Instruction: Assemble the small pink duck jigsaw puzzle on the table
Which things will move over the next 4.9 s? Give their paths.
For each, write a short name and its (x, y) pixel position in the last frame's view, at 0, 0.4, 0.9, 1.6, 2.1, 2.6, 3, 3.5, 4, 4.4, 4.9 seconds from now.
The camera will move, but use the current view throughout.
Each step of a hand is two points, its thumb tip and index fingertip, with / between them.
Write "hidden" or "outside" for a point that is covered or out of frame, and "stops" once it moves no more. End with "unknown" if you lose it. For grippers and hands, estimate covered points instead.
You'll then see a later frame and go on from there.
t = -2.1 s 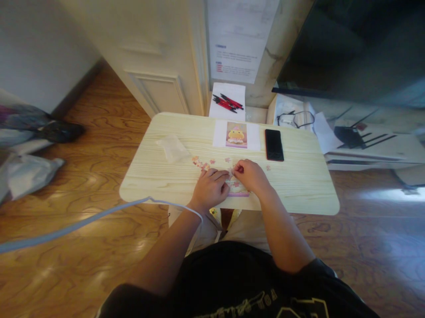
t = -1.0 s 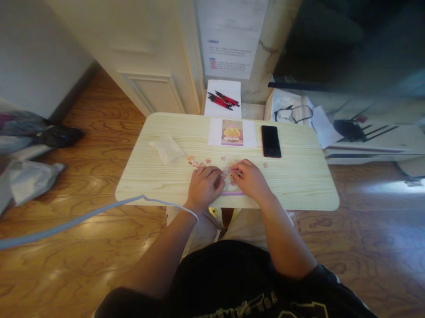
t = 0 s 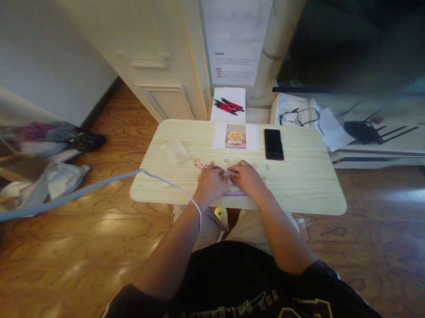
left hand: (224, 177)/(226, 176) (225, 175)/(224, 174) (225, 176)/(226, 173) (201, 176)/(201, 172) (191, 177)/(195, 171) (189, 180)/(191, 167) (193, 179)/(194, 167) (188, 181)/(191, 168) (191, 181)/(195, 172) (188, 181)/(193, 172) (192, 178)/(197, 167)
right hand: (231, 176)/(228, 170) (231, 176)/(228, 170) (232, 176)/(227, 171) (221, 167)/(216, 164) (217, 165)/(210, 163) (214, 169)/(209, 168) (206, 167)/(204, 164) (208, 168)/(203, 168) (212, 176)/(206, 178) (200, 188)/(204, 184) (204, 179)/(205, 176)

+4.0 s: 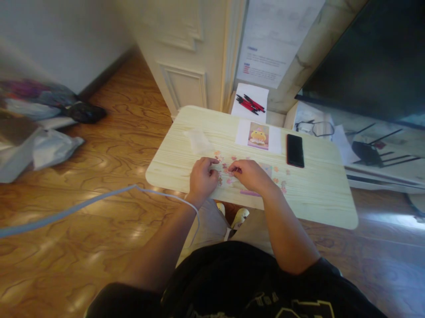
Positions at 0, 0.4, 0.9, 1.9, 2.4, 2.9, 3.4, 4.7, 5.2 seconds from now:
left hand: (212, 172)/(217, 164) (209, 172)/(215, 164) (213, 170)/(219, 160) (217, 168)/(221, 161) (216, 169)/(221, 162) (221, 169)/(222, 167) (220, 167)/(222, 162) (243, 178)/(248, 172) (236, 177)/(240, 173)
right hand: (235, 172)/(228, 172) (222, 181)/(225, 178) (228, 172)/(227, 170) (246, 171)/(239, 166) (241, 172)/(230, 167) (235, 175)/(226, 172) (255, 166)/(245, 161) (303, 186)/(292, 180) (299, 185)/(290, 178)

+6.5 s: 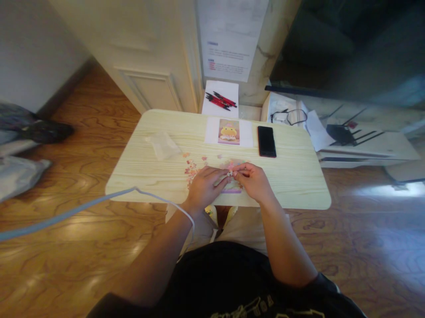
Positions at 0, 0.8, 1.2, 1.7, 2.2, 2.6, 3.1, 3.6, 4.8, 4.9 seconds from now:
small grey-pink puzzle piece: (230, 173) (221, 169) (219, 168) (222, 170) (222, 169) (220, 168) (223, 170) hidden hidden hidden
left hand: (229, 179)/(229, 174) (220, 171)/(222, 168) (217, 170)/(220, 169) (216, 174)/(223, 173) (212, 175)/(224, 174) (214, 173)/(221, 170) (217, 177)/(225, 173) (219, 180)/(224, 174) (215, 179)/(219, 174) (215, 178)/(218, 173)
right hand: (232, 174)/(233, 172) (247, 163)/(246, 163) (247, 167)/(244, 165) (242, 172)/(237, 168) stops

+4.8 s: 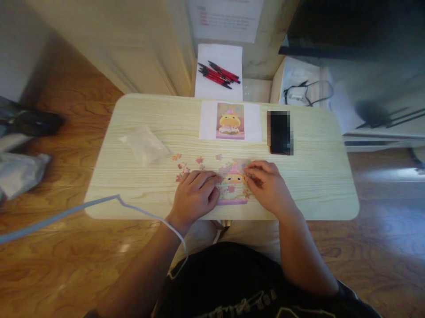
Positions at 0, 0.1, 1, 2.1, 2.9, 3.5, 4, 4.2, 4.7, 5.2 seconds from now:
left hand: (214, 187)/(220, 180) (215, 185)/(218, 179) (214, 175)/(215, 174) (218, 179)/(221, 177) (221, 175)/(221, 173) (226, 171)/(229, 166) (227, 174)/(233, 171) (221, 182)/(228, 177) (218, 186)/(224, 180) (241, 198)/(251, 185)
right hand: (250, 178)/(242, 173) (250, 178)/(242, 173) (246, 180)/(237, 172) (226, 180)/(221, 169) (227, 178)/(222, 169) (240, 171)/(232, 162) (266, 173)/(262, 170) (261, 179)/(257, 178) (264, 179)/(260, 178) (256, 179)/(253, 179)

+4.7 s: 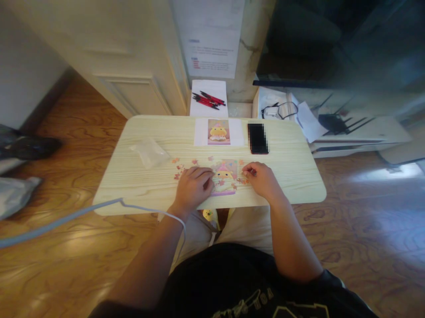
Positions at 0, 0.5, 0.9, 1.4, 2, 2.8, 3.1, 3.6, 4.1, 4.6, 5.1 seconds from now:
small pink puzzle piece: (243, 171) (238, 172) (235, 171) (235, 170) (236, 170) (236, 170) (236, 171) (233, 170) (230, 169) (227, 167) (211, 167)
left hand: (210, 180)/(215, 177) (229, 189)/(237, 179) (230, 191)/(238, 179) (232, 193)/(237, 182) (231, 192)/(236, 182) (228, 195)/(236, 179) (230, 194)/(237, 178) (229, 195)/(236, 178) (228, 195)/(236, 178) (219, 176)/(221, 168) (212, 169)/(211, 167)
right hand: (247, 173)/(244, 173) (241, 173)/(239, 175) (238, 171)/(238, 175) (236, 169)/(239, 175) (237, 170)/(237, 170) (238, 170)/(239, 172) (239, 170)/(240, 169) (248, 167)/(242, 165) (241, 173)/(236, 170) (231, 170)/(226, 169) (214, 172)/(212, 168)

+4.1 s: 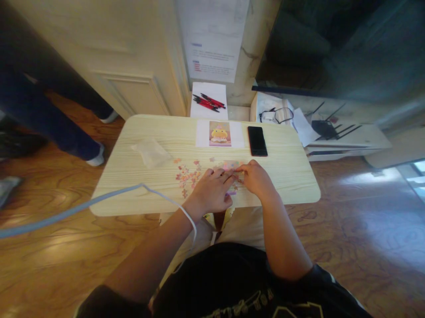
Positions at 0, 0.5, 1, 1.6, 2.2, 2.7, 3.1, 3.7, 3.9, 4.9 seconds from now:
small pink puzzle piece: (232, 170) (229, 169) (214, 168) (214, 167) (215, 171) (216, 171) (217, 170) (218, 173) (218, 173) hidden
left hand: (230, 196)/(238, 179) (222, 177)/(223, 169) (216, 170)/(213, 168) (215, 171)/(214, 166) (214, 174)/(217, 171) (216, 173)/(218, 171) (215, 173)/(218, 171) (213, 180)/(218, 176) stops
right hand: (241, 175)/(236, 171) (233, 172)/(228, 170) (217, 172)/(215, 169) (218, 170)/(217, 169) (232, 167)/(231, 166) (233, 168)/(231, 167) (235, 168)/(233, 168) (236, 171)/(231, 169) (234, 173)/(229, 170) (236, 176)/(232, 169)

